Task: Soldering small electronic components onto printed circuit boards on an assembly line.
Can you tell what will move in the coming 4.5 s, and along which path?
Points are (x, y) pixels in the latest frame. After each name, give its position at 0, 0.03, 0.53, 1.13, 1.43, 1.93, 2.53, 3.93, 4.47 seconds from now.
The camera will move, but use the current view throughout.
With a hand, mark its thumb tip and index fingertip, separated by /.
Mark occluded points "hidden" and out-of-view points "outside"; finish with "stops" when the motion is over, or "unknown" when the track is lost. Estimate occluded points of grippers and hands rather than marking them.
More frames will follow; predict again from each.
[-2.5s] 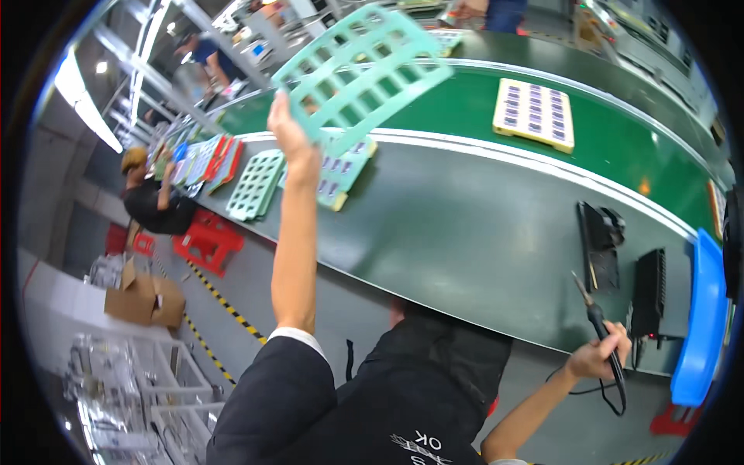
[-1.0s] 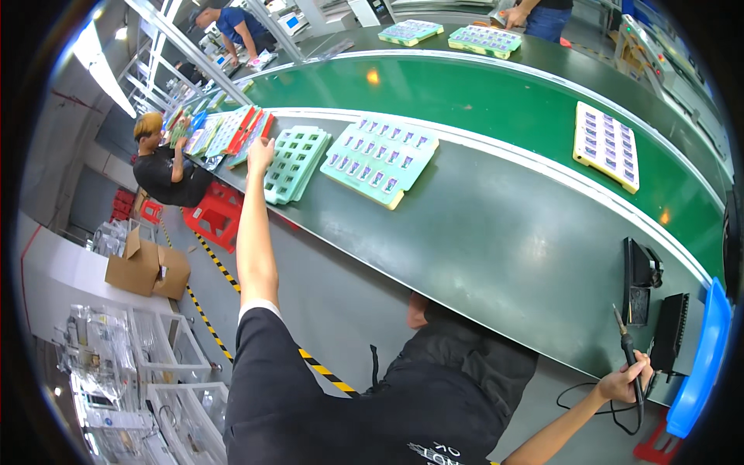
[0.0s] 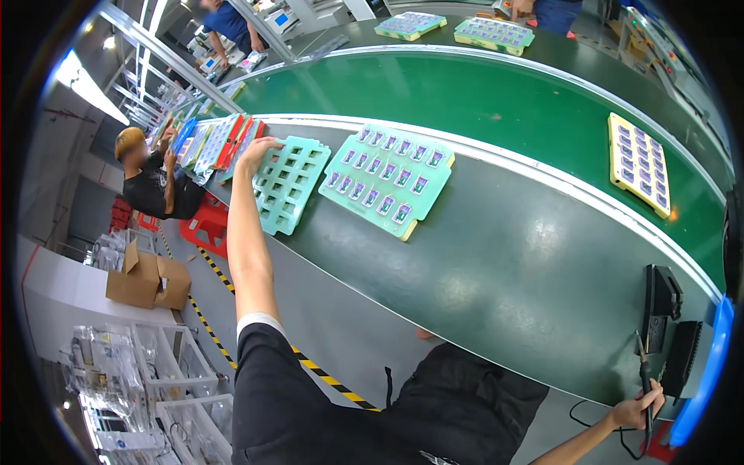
black soldering iron: (645, 378) (645, 378) (646, 378) (646, 383) (637, 371) (638, 396) (646, 394) (649, 405) (649, 405)
small purple component: hidden hidden hidden hidden (270, 108) (613, 107) (623, 124) hidden hidden
left hand: (278, 145)/(280, 143) (279, 145)/(281, 143) (281, 146)/(286, 147) (276, 143)/(279, 136) (282, 109)/(283, 91) (614, 115)/(620, 99) (625, 123)/(626, 115) (648, 136)/(644, 129) (649, 137)/(649, 131)
right hand: (657, 392)/(653, 385) (657, 392)/(653, 385) (660, 390)/(656, 383) (658, 396)/(654, 388) (648, 386)/(644, 379) (643, 419)/(639, 411) (649, 422)/(647, 412) (653, 437)/(657, 417) (655, 435)/(655, 418)

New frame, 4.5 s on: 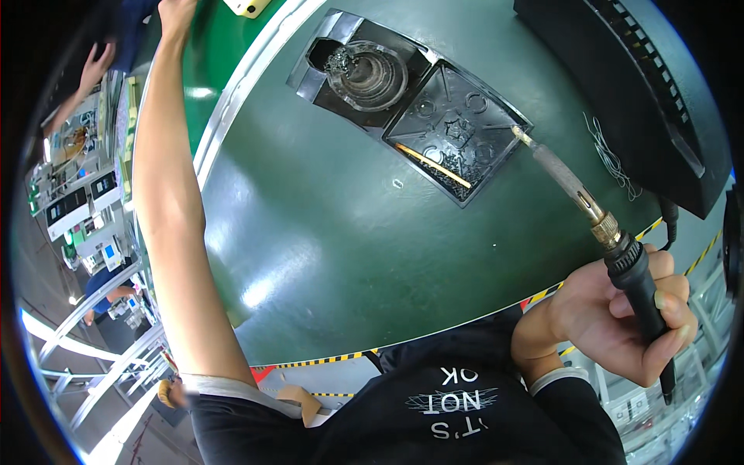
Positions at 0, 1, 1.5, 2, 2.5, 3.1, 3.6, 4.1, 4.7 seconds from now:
black soldering iron: (625, 263) (655, 253) (672, 230) (653, 226) (570, 225) (616, 226) (617, 201) (613, 191) (621, 213)
mint green tray of circuit boards: (190, 311) (190, 311) (190, 311) (190, 311) (190, 311) (190, 311) (190, 311) (191, 316) (192, 291)
right hand: (675, 347)/(656, 305) (694, 322)/(660, 302) (719, 284)/(692, 264) (704, 283)/(670, 254) (647, 296)/(624, 271) (681, 303)/(645, 279) (692, 284)/(653, 245) (689, 250)/(647, 232) (683, 263)/(651, 244)

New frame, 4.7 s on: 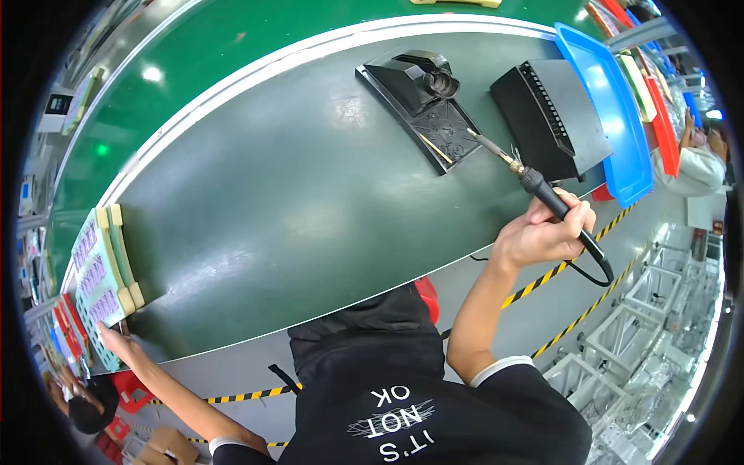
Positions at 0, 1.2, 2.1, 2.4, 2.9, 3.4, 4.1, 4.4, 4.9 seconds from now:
black soldering iron: (537, 186) (521, 185) (521, 196) (517, 193) (511, 188) (512, 193) (530, 196) stops
mint green tray of circuit boards: (98, 267) (127, 303) (240, 227) (252, 224) (258, 218) (253, 230) (262, 247) stops
left hand: (99, 321)/(101, 315) (84, 318)/(76, 289) (177, 172)/(192, 134) (189, 163)/(207, 142) (197, 155)/(203, 155) (184, 168)/(201, 158) (185, 188)/(198, 171) (176, 192)/(188, 173) (187, 189)/(197, 175)
right hand: (581, 203)/(558, 202) (567, 199)/(544, 191) (573, 211)/(549, 206) (571, 210)/(548, 207) (565, 205)/(544, 201) (565, 211)/(543, 202) (589, 225)/(553, 216) stops

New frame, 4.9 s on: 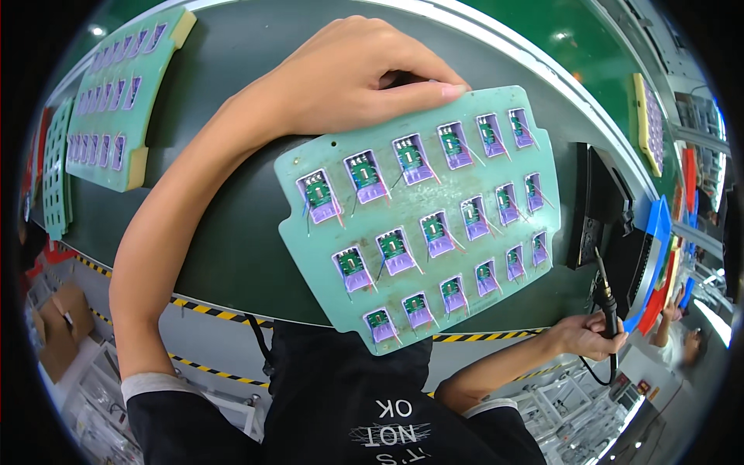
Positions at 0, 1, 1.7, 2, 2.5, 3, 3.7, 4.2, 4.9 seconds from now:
black soldering iron: (609, 307) (604, 310) (569, 227) (551, 223) (539, 215) (538, 218) (650, 262) (641, 258) (559, 215)
mint green tray of circuit boards: (430, 219) (444, 209) (444, 212) (438, 208) hidden hidden (435, 201) (443, 194) (437, 200)
left hand: (437, 92)/(445, 87) (450, 128)/(455, 94) (436, 154)/(458, 97) (423, 157)/(457, 96) unknown
right hand: (628, 338)/(611, 324) (624, 340)/(611, 326) (634, 297)/(606, 258) (616, 291)/(593, 254) (609, 311)/(588, 244) (608, 307)/(593, 246) (683, 320)/(660, 293) (670, 308)/(656, 281) (636, 314)/(613, 244)

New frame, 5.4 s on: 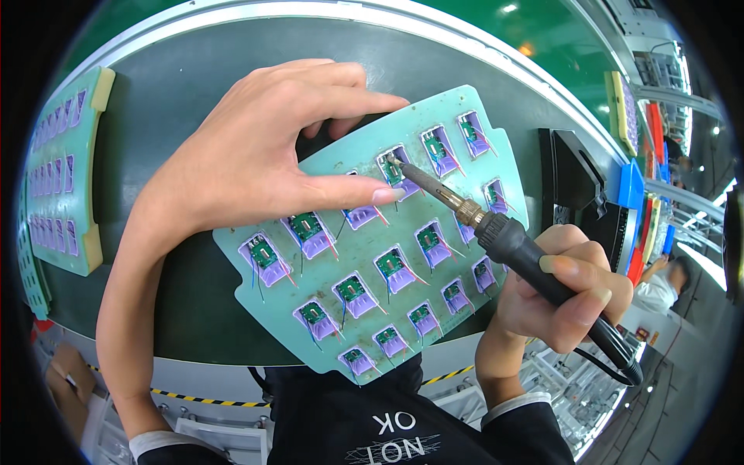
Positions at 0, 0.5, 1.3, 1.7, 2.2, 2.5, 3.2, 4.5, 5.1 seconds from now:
black soldering iron: (505, 239) (503, 239) (641, 250) (632, 259) (622, 285) (611, 289) (593, 263) (594, 280) (599, 289)
mint green tray of circuit boards: (388, 239) (388, 239) (396, 233) (413, 225) (410, 227) (403, 227) (400, 231) (384, 224) (381, 223)
left hand: (365, 192)/(399, 109) (364, 194)/(397, 111) (356, 195)/(388, 111) (362, 194)/(396, 106) (356, 199)/(373, 97) (355, 199)/(367, 100) (360, 203)/(368, 99) (340, 189)/(346, 88) (335, 185)/(345, 87)
right hand: (596, 308)/(566, 265) (593, 318)/(568, 261) (671, 295)/(658, 265) (659, 294)/(645, 272) (646, 310)/(633, 299) (639, 314)/(623, 305) (620, 281)/(605, 278) (621, 300)/(606, 296) (626, 315)/(612, 307)

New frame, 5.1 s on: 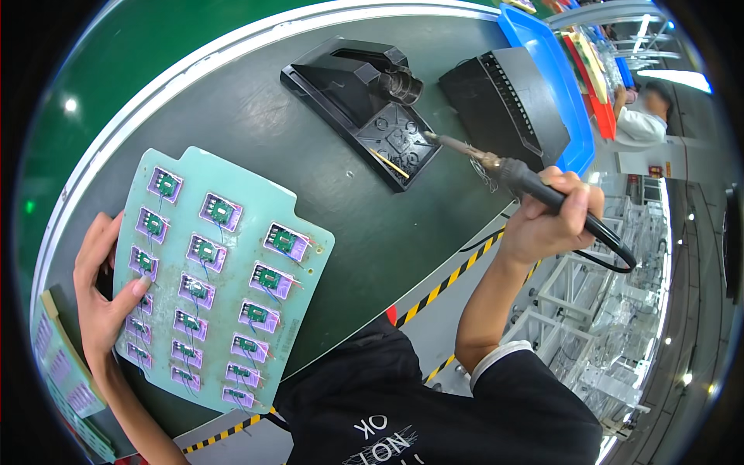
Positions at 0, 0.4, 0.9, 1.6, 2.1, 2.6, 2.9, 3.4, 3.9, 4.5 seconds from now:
black soldering iron: (520, 178) (544, 170) (547, 163) (460, 110) (434, 107) (450, 134) (467, 134) (456, 127) (427, 133) (426, 120)
mint green tray of circuit boards: (209, 279) (209, 278) (210, 277) (195, 299) (187, 296) (188, 301) (186, 294) (190, 284) (197, 279) (198, 288)
left hand: (142, 289)/(123, 215) (143, 289)/(126, 213) (144, 288)/(127, 211) (153, 280)/(137, 220) (154, 286)/(140, 210) (164, 300)/(145, 215) (162, 303)/(143, 213) (139, 270)/(138, 210) (135, 257)/(141, 204) (133, 256)/(139, 210)
right hand: (585, 190)/(558, 190) (610, 188)/(580, 184) (593, 161)/(574, 161) (583, 98)/(517, 110) (572, 96)/(490, 99) (589, 134)/(508, 125) (598, 130)/(524, 125) (596, 126)/(509, 112) (579, 115)/(501, 112) (569, 112)/(481, 105)

